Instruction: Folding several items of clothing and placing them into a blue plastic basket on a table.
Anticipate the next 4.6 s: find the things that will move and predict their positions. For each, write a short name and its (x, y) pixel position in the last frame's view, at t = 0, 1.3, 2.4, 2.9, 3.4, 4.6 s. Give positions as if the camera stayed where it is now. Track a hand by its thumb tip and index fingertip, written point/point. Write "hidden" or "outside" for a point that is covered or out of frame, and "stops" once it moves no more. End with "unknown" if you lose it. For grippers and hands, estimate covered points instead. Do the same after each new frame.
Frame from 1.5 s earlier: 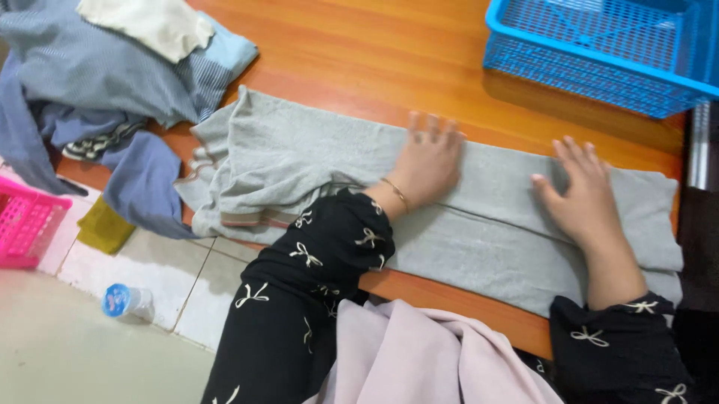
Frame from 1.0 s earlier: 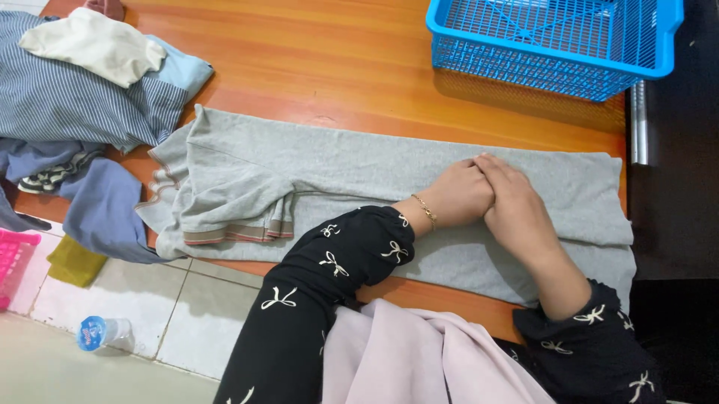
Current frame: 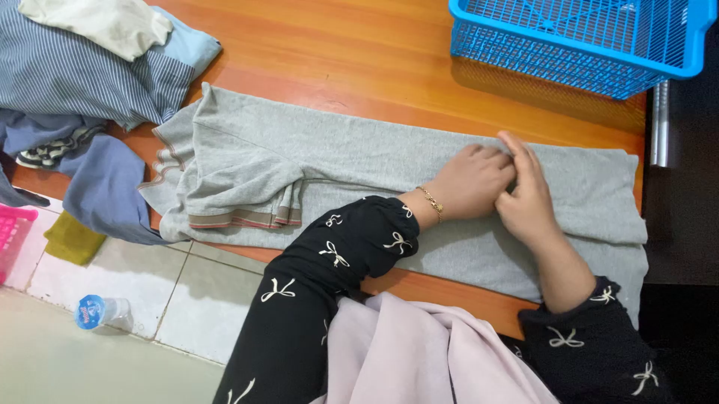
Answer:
gray polo shirt with striped cuffs: (393, 184) (393, 184) (380, 183) (390, 182) (376, 185) (388, 178)
left hand: (499, 197)/(510, 174) (486, 194)/(496, 153) (207, 79)/(186, 78) (195, 59)/(191, 70) (201, 70)/(190, 73) (481, 193)/(488, 145)
right hand: (502, 187)/(501, 143) (538, 167)/(563, 134) (552, 170)/(575, 137) (554, 169)/(578, 137) (548, 166)/(574, 134) (526, 174)/(541, 138)

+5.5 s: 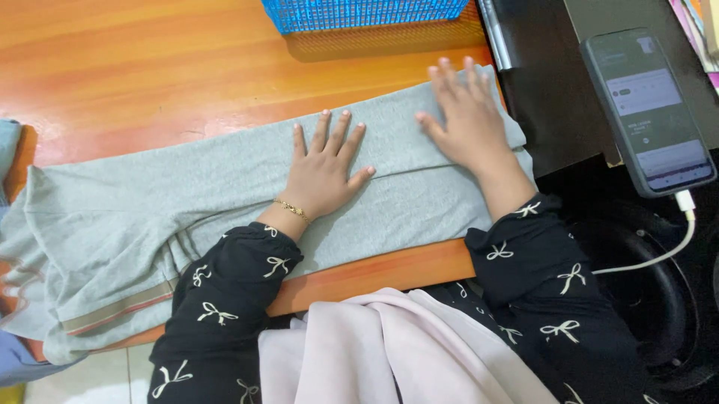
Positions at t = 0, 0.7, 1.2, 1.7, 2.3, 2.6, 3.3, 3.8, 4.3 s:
right hand: (416, 117)/(427, 75) (393, 139)/(392, 97) (404, 118)/(414, 77) (417, 112)/(431, 71) (413, 114)/(424, 75) (410, 123)/(413, 87) (418, 117)/(430, 75) (409, 122)/(412, 85) (394, 138)/(390, 103)

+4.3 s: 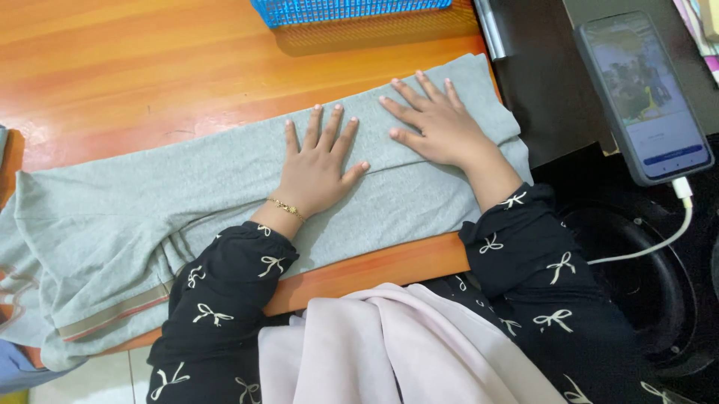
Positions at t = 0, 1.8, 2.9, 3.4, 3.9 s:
gray polo shirt with striped cuffs: (261, 194) (261, 194) (243, 215) (244, 209) (266, 192)
left hand: (366, 166)/(353, 120) (97, 204)/(71, 179) (89, 328)/(71, 298) (87, 353)/(62, 304) (24, 239)/(18, 229)
right hand: (388, 133)/(384, 98) (458, 104)/(463, 79) (174, 268)/(172, 254) (163, 259)/(173, 253) (169, 198)/(172, 192)

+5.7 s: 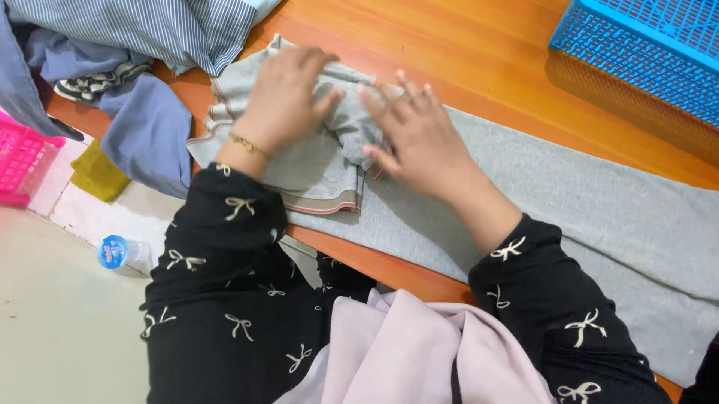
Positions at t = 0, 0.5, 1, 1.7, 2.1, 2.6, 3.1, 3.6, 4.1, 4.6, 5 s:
gray polo shirt with striped cuffs: (438, 204) (435, 215) (448, 188) (499, 142) (518, 124) (523, 139) (558, 137) stops
left hand: (335, 89)/(329, 56) (344, 145)/(332, 96) (367, 184)/(369, 136) (455, 75)/(441, 42) (468, 58)/(480, 18) (494, 80)/(479, 39) (490, 80)/(476, 40) (491, 81)/(479, 42) (488, 83)/(477, 44) (540, 257)/(576, 217) (540, 298)/(581, 258)
right hand: (366, 151)/(364, 89) (382, 186)/(382, 121) (572, 214)/(590, 171) (602, 281)/(614, 254) (572, 287)/(581, 260) (604, 296)/(602, 274) outside outside outside outside (629, 307)/(636, 272)

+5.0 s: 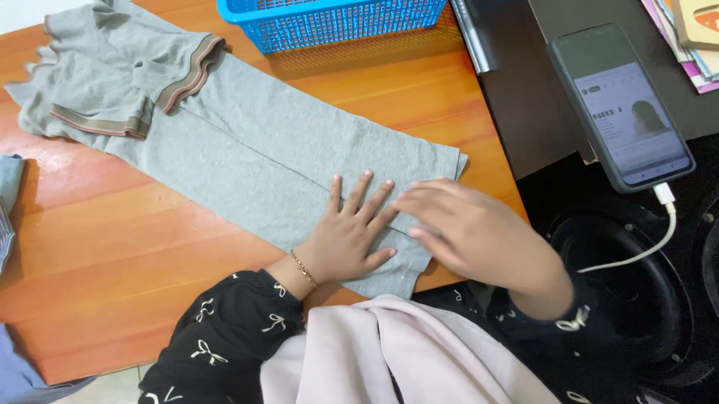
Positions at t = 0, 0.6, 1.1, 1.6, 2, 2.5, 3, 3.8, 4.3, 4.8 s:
gray polo shirt with striped cuffs: (249, 149) (249, 149) (249, 149) (242, 150) (245, 149) (242, 156) (231, 167) (237, 189) (244, 183) (262, 198)
left hand: (394, 251)/(397, 200) (396, 290)/(425, 240) (374, 296)/(420, 247) (390, 262)/(417, 234) (384, 243)/(404, 211) (367, 275)/(397, 244) (229, 221)/(270, 208) (238, 282)/(220, 246) (218, 262)/(218, 233) (195, 271)/(188, 242)
right hand: (415, 230)/(400, 201) (331, 174)/(320, 172) (331, 175)/(320, 172) (330, 175)/(320, 172) (331, 175)/(321, 172) (347, 196)/(326, 188) (369, 128)/(339, 161) (358, 209)/(346, 188) (351, 178)/(339, 163) (374, 193)/(364, 176)

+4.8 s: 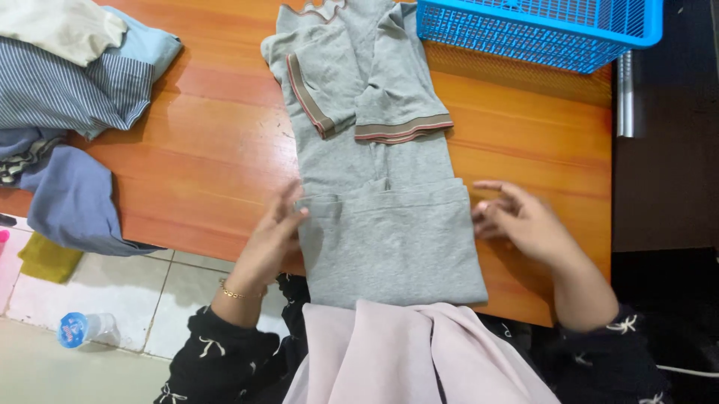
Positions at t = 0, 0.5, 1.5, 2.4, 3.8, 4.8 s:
gray polo shirt with striped cuffs: (380, 168) (381, 171) (446, 191) (453, 189) (459, 184) (459, 184)
left hand: (302, 207)/(300, 181) (296, 55)/(273, 47) (406, 95)/(395, 65) (407, 80)/(408, 59) (467, 284)/(493, 249) (436, 296)/(463, 254)
right hand: (484, 205)/(476, 186) (412, 76)/(429, 61) (521, 158)/(540, 141) (536, 110)/(561, 70) outside (457, 282)/(468, 228)

